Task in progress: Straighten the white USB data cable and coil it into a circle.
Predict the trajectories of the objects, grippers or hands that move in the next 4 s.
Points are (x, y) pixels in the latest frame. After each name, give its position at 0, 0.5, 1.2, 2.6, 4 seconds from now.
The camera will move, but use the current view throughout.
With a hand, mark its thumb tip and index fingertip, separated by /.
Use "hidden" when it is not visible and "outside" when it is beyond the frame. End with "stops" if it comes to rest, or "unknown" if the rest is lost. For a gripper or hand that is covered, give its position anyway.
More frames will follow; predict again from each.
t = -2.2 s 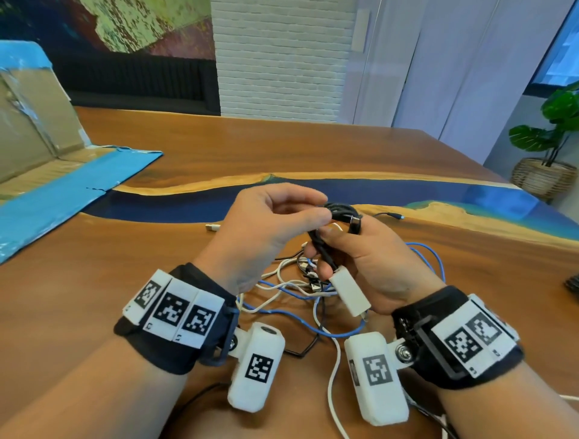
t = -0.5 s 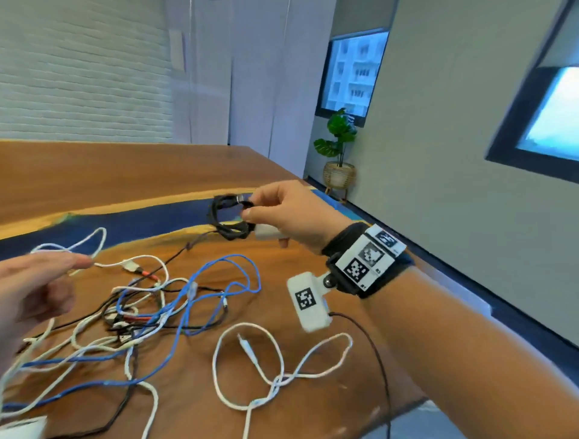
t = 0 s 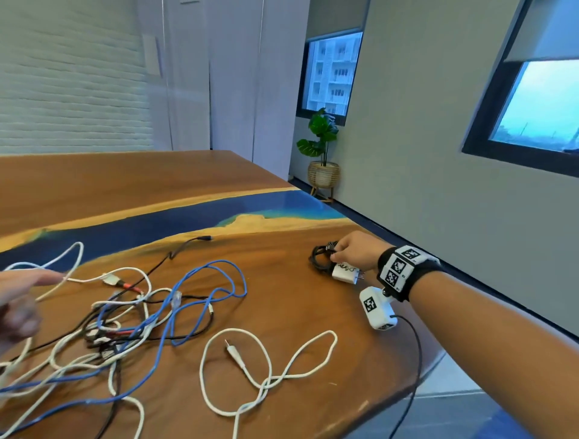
black USB cable with white plug: (325, 259) (311, 265) stops
white USB cable: (68, 348) (68, 348) (51, 365) (99, 179) (19, 275)
right hand: (331, 256)/(336, 264) (294, 236)/(293, 237) (81, 348)/(85, 353) (204, 124)/(188, 131) (0, 252)/outside

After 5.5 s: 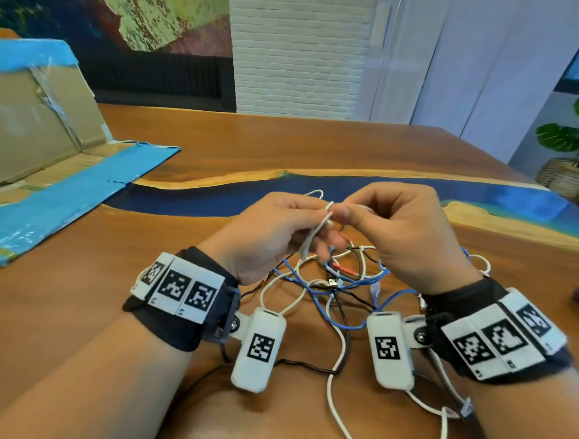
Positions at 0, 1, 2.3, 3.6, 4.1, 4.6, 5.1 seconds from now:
white USB cable: (318, 226) (312, 213) (335, 226) (330, 219) (329, 208) (343, 220) (318, 208)
left hand: (323, 213)/(343, 226) (317, 203)/(335, 204) (323, 199)/(333, 237) (312, 187)/(319, 216) (311, 188)/(321, 216) (314, 190)/(324, 221) (297, 177)/(309, 205)
right hand: (334, 210)/(337, 218) (315, 238)/(312, 261) (352, 204)/(344, 204) (336, 215)/(333, 190) (332, 215)/(336, 203) (360, 194)/(355, 171) (333, 205)/(329, 197)

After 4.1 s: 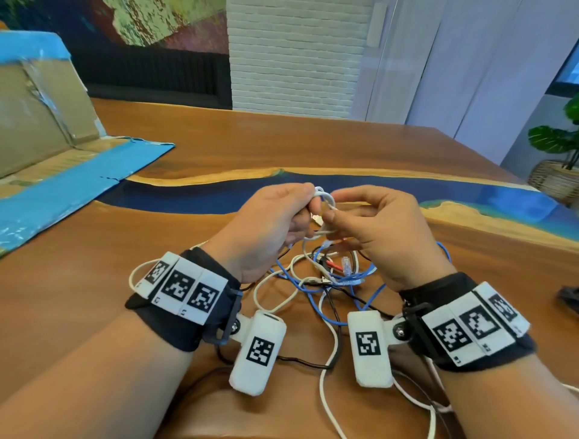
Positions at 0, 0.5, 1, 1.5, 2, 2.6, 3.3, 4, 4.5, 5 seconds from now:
white USB cable: (323, 206) (337, 218) (312, 206) (314, 200) (314, 199) (313, 214) (320, 221) (320, 202) (308, 192) (318, 184)
left hand: (306, 186)/(315, 214) (308, 188)/(318, 219) (292, 175)/(303, 202) (294, 167)/(305, 192) (291, 172)/(307, 198) (297, 180)/(309, 212) (305, 187)/(308, 223) (298, 182)/(306, 213) (281, 174)/(291, 200) (291, 168)/(301, 194)
right hand: (326, 213)/(330, 201) (354, 193)/(350, 170) (327, 203)/(323, 195) (333, 203)/(331, 197) (324, 208)/(320, 203) (325, 213)/(330, 206) (322, 239)/(318, 210) (329, 213)/(334, 204) (335, 207)/(330, 205) (326, 209)/(318, 215)

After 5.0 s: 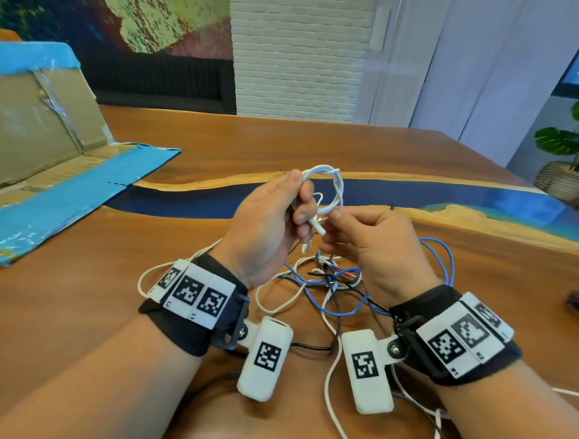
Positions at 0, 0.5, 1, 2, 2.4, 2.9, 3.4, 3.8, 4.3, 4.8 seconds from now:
white USB cable: (323, 189) (327, 195) (325, 199) (323, 207) (334, 199) (331, 198) (329, 206) (331, 217) (331, 222) (335, 234)
left hand: (296, 174)/(307, 199) (301, 180)/(312, 209) (304, 179)/(320, 204) (315, 199)/(301, 202) (321, 212)/(310, 199) (306, 206)/(321, 198) (318, 206)/(321, 196) (320, 210)/(327, 200) (327, 217)/(333, 192) (328, 215)/(343, 207)
right hand: (331, 214)/(323, 220) (341, 210)/(330, 204) (334, 212)/(338, 209) (327, 215)/(324, 203) (343, 204)/(336, 189) (341, 202)/(334, 180) (333, 211)/(327, 189) (340, 203)/(335, 192) (349, 190)/(344, 190) (356, 190)/(349, 201)

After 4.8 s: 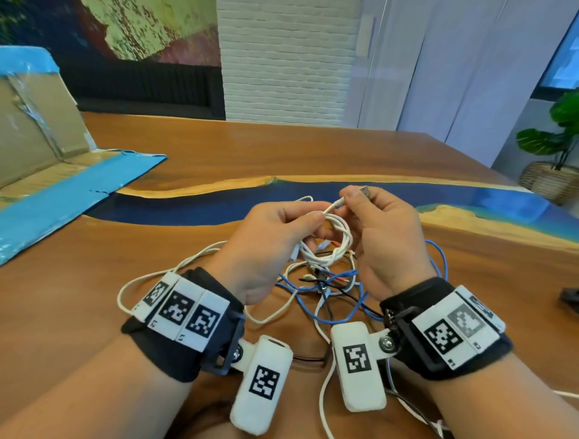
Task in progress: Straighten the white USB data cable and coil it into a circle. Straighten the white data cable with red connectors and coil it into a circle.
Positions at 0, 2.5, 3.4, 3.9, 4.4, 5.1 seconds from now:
white USB cable: (326, 238) hidden outside hidden hidden hidden
white cable with red connectors: (337, 276) (337, 276) (337, 276) (337, 276) (318, 252) (307, 247)

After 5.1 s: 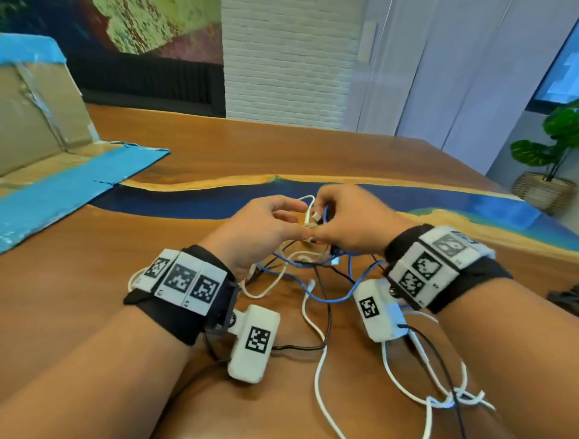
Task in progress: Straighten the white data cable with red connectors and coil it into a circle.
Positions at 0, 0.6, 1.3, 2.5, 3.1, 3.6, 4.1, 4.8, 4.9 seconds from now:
white cable with red connectors: (309, 243) (281, 160) (320, 208) (308, 207) (319, 207) (328, 226) (318, 219) (306, 230) (305, 231)
left hand: (313, 229)/(312, 210) (271, 161)/(285, 171) (283, 185)/(293, 200) (304, 197)/(310, 173) (258, 175)/(272, 174) (258, 175)/(278, 173) (294, 195)/(324, 186) (305, 208)/(318, 198) (308, 216)/(320, 202)
right hand: (309, 234)/(316, 220) (332, 189)/(336, 181) (344, 202)/(329, 201) (308, 241)/(314, 219) (382, 198)/(375, 182) (403, 197)/(404, 183) (337, 208)/(325, 213) (339, 216)/(325, 186) (325, 227)/(309, 206)

